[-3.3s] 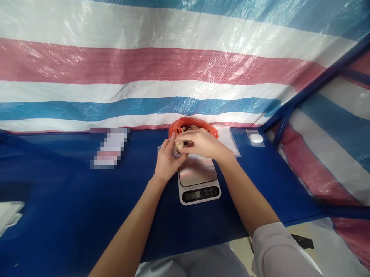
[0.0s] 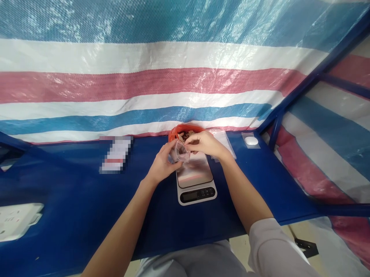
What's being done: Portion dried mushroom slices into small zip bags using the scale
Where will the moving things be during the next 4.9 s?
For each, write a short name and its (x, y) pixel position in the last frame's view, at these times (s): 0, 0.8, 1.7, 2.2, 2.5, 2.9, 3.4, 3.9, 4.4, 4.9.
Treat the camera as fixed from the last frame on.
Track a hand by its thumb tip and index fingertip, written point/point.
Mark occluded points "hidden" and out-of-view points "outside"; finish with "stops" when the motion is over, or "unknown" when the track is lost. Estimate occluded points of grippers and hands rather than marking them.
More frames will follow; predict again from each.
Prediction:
small clear zip bag: (180, 152) (168, 153) (167, 153) (168, 153) (172, 150) stops
bunch of dried mushroom slices: hidden hidden hidden (182, 138) (188, 136) (188, 136) (186, 141) (182, 145) hidden hidden
left hand: (183, 160)/(180, 139) (173, 152)/(168, 141) (171, 152)/(168, 143) (173, 153)/(171, 144) (177, 149)/(175, 142) (184, 152)/(181, 145) (184, 152)/(180, 143) (186, 156)/(182, 143) (184, 157)/(176, 137) (182, 155)/(177, 141)
right hand: (185, 148)/(183, 150) (183, 139)/(180, 139) (181, 137)/(179, 138) (185, 135)/(182, 133) (188, 134)/(187, 129) (189, 135)/(189, 128) (187, 139)/(187, 133) (181, 150)/(176, 149) (178, 152)/(171, 150) (179, 152)/(177, 152)

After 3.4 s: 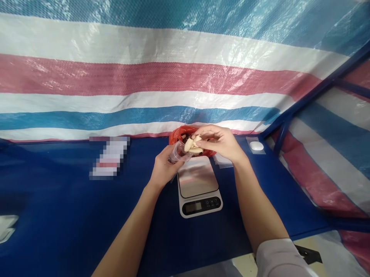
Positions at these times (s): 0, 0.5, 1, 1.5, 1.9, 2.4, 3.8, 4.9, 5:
small clear zip bag: (177, 155) (178, 157) (177, 157) (176, 156) (185, 160) (199, 173) (197, 167) stops
left hand: (188, 157)/(184, 146) (191, 161)/(186, 147) (189, 163)/(179, 140) (186, 160)/(181, 144) (182, 168)/(181, 147) (184, 178)/(184, 161) (170, 180)/(167, 164) stops
right hand: (195, 144)/(194, 136) (185, 155)/(180, 154) (182, 158)/(175, 154) (183, 157)/(181, 157) (199, 159)/(196, 156) (218, 168)/(214, 163) (223, 169)/(220, 159) (227, 168)/(222, 157) (232, 167)/(225, 157)

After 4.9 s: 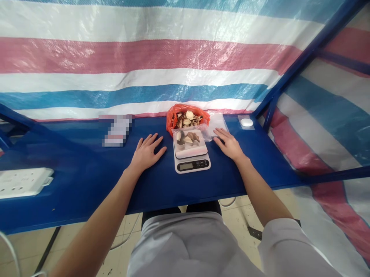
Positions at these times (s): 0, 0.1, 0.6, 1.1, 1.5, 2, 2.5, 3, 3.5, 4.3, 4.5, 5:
left hand: (165, 148)/(164, 138) (164, 146)/(163, 137) (183, 146)/(186, 136) (182, 138)/(184, 130) (193, 119)/(195, 117) (185, 122)/(183, 123) (180, 118)/(181, 122) (178, 122)/(180, 125) (177, 124)/(177, 127) (176, 126)/(176, 128) (178, 126)/(178, 128) (179, 127)/(178, 130)
right hand: (215, 139)/(212, 132) (218, 136)/(214, 130) (208, 133)/(208, 128) (205, 132)/(204, 127) (196, 123)/(193, 120) (196, 117)/(195, 115) (193, 120)/(192, 121) (194, 120)/(194, 124) (195, 121)/(195, 124) (192, 124)/(193, 127) (191, 124)/(192, 127) (190, 126)/(190, 127)

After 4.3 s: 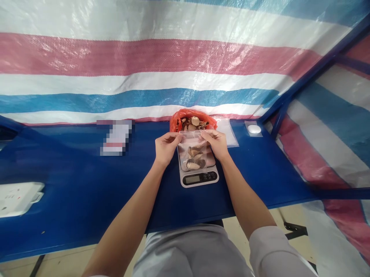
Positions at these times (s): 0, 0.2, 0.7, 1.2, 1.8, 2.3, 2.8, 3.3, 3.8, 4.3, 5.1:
left hand: (183, 135)/(182, 137) (185, 136)/(184, 136) (186, 136)/(184, 139) (188, 139)/(186, 140) (191, 135)/(189, 134) (189, 137)/(188, 139) (187, 138)/(186, 140) (189, 139)/(188, 139) (191, 139)/(189, 138) (193, 139)/(190, 138) (193, 141)/(190, 140)
right hand: (200, 133)/(201, 135) (200, 133)/(200, 136) (198, 136)/(198, 136) (199, 136)/(198, 136) (201, 133)/(200, 134) (198, 135)/(197, 136) (197, 136)/(197, 135) (198, 137)/(196, 136) (198, 137)/(196, 140) (199, 137)/(197, 142) (197, 139)/(195, 143)

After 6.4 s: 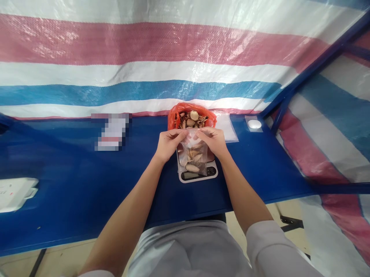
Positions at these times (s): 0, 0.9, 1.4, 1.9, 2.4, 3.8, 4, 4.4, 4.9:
small clear zip bag: (193, 153) (167, 142) (145, 131) (147, 129) (147, 126) (140, 126) stops
left hand: (188, 132)/(189, 133) (159, 121)/(162, 128) (136, 126)/(133, 115) (144, 136)/(145, 125) (143, 136)/(144, 127) (165, 138)/(167, 133) (170, 137)/(172, 133) (167, 137)/(165, 130) (168, 138)/(167, 131)
right hand: (196, 132)/(195, 134) (173, 123)/(172, 123) (152, 112)/(153, 119) (153, 120)/(149, 119) (147, 137)/(143, 129) (191, 137)/(184, 130) (213, 136)/(208, 129) (217, 140)/(213, 134) (217, 140)/(212, 135)

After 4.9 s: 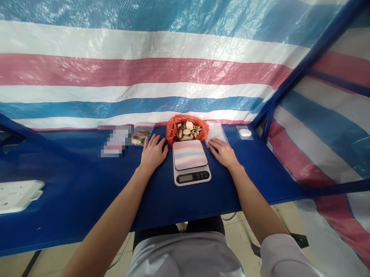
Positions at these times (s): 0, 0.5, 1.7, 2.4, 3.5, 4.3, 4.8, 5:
small clear zip bag: hidden (216, 135) (222, 137) (191, 139) (160, 154) (163, 152) stops
left hand: (166, 145)/(166, 139) (168, 151)/(168, 144) (166, 149)/(166, 143) (181, 134)/(184, 136) (160, 138)/(162, 137) (171, 136)/(171, 136) (174, 133)/(172, 143) (174, 137)/(173, 144)
right hand: (210, 147)/(206, 142) (211, 146)/(207, 144) (221, 129)/(219, 129) (200, 125)/(196, 124) (172, 129)/(172, 128) (178, 137)/(176, 137) (175, 143)/(173, 144) (177, 141)/(176, 139)

